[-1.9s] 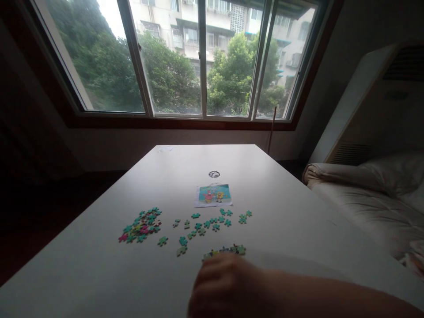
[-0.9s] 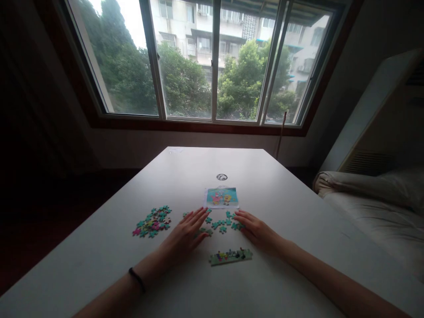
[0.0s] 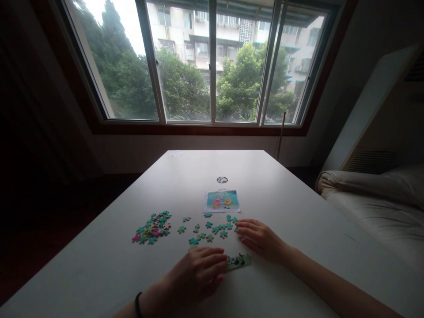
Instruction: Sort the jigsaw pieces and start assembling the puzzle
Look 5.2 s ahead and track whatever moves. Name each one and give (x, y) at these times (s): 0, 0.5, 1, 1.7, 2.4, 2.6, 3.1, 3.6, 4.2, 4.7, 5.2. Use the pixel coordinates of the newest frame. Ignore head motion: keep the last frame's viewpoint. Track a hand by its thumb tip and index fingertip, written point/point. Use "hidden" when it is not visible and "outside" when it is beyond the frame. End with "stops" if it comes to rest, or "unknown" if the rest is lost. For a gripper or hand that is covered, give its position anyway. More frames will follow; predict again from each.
assembled jigsaw strip: (233, 262) (233, 262) (233, 262) (233, 262) (233, 262) (233, 262) (233, 262) (225, 265) stops
light green jigsaw piece: (197, 228) (197, 229) (199, 226) (202, 223) (202, 242) (202, 249) (202, 268) (204, 269) stops
left hand: (221, 276)/(232, 269) (195, 232)/(201, 223) (195, 227)/(202, 221) (197, 226)/(200, 225) (194, 240)/(206, 240) (201, 242)/(209, 240) (197, 284)/(201, 285) (200, 281)/(203, 287) (203, 287)/(207, 288) (202, 286)/(206, 289) (199, 281)/(208, 280)
right hand: (244, 241)/(237, 235) (245, 239)/(240, 237) (246, 238)/(241, 238) (246, 233)/(242, 235) (247, 233)/(244, 236) (248, 234)/(244, 237) (246, 241)/(241, 243) (244, 264)/(236, 264) stops

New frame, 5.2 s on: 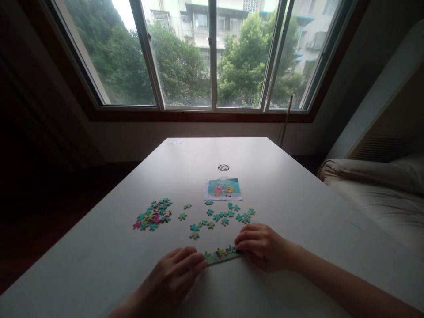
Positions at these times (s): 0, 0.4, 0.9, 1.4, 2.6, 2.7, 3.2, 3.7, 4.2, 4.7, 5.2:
assembled jigsaw strip: (227, 254) (228, 254) (227, 247) stops
light green jigsaw piece: (207, 256) (209, 257) (210, 247) stops
left hand: (198, 270)/(208, 269) (199, 273)/(211, 268) (193, 262)/(192, 276) (193, 261)/(193, 276) (190, 263)/(189, 277) (191, 263)/(189, 277) (190, 262)/(190, 276) (190, 263)/(190, 277) (191, 262)/(190, 277) (196, 271)/(212, 267) (200, 274)/(209, 273)
right hand: (247, 253)/(239, 255) (246, 254)/(239, 255) (243, 253)/(237, 246) (243, 252)/(236, 244) (243, 251)/(235, 245) (243, 251)/(235, 245) (244, 251)/(235, 245) (244, 249)/(239, 245) (252, 212)/(257, 233) (256, 203)/(259, 224) (256, 204)/(258, 225)

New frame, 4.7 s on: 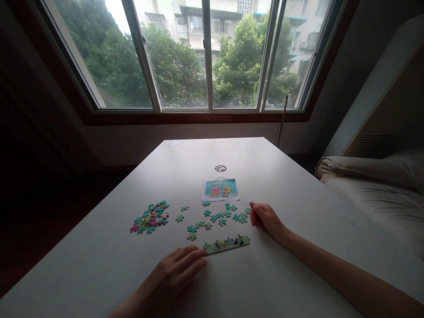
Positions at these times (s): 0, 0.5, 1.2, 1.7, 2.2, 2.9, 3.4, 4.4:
assembled jigsaw strip: (227, 245) (224, 246) (223, 248) (222, 248) (222, 248) (222, 250) (224, 256) (223, 257)
light green jigsaw piece: (207, 247) (204, 249) (203, 250) (203, 251) (203, 250) (202, 251) (203, 257) (201, 258)
left hand: (192, 272)/(208, 267) (196, 274)/(205, 273) (196, 276)/(206, 274) (196, 275)/(205, 274) (196, 276)/(205, 275) (196, 277)/(205, 277) (193, 286)/(205, 286) (182, 251)/(195, 239)
right hand: (251, 203)/(254, 223) (251, 203)/(253, 224) (250, 203)/(253, 224) (250, 204)/(253, 224) (265, 193)/(264, 206) (264, 194)/(262, 201) (262, 195)/(261, 203) (259, 198)/(258, 205)

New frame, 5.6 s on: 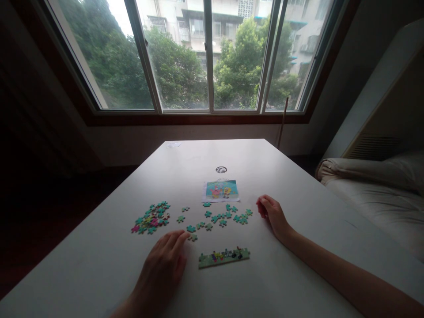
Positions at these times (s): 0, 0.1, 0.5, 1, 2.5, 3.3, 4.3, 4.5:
light green jigsaw piece: (192, 238) (193, 238) (194, 240) (197, 238) (195, 238) (195, 242) (198, 254) (200, 256)
left hand: (177, 251)/(191, 237) (177, 252)/(191, 237) (183, 252)/(194, 247) (179, 254)/(194, 244) (186, 252)/(198, 246) (189, 249)/(196, 240) (193, 259)/(198, 256) (194, 264)/(201, 261)

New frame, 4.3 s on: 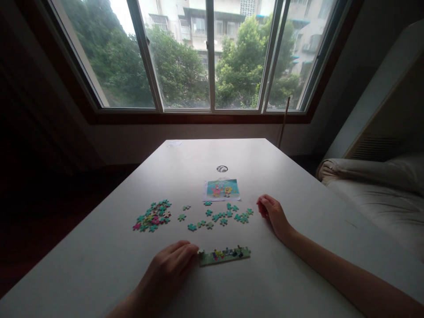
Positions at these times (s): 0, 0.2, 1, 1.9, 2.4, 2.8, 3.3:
left hand: (195, 256)/(199, 254) (196, 261)/(202, 258) (199, 270)/(205, 268) (199, 271)/(204, 269) (199, 270)/(204, 270) (199, 271)/(204, 271) (193, 260)/(200, 257)

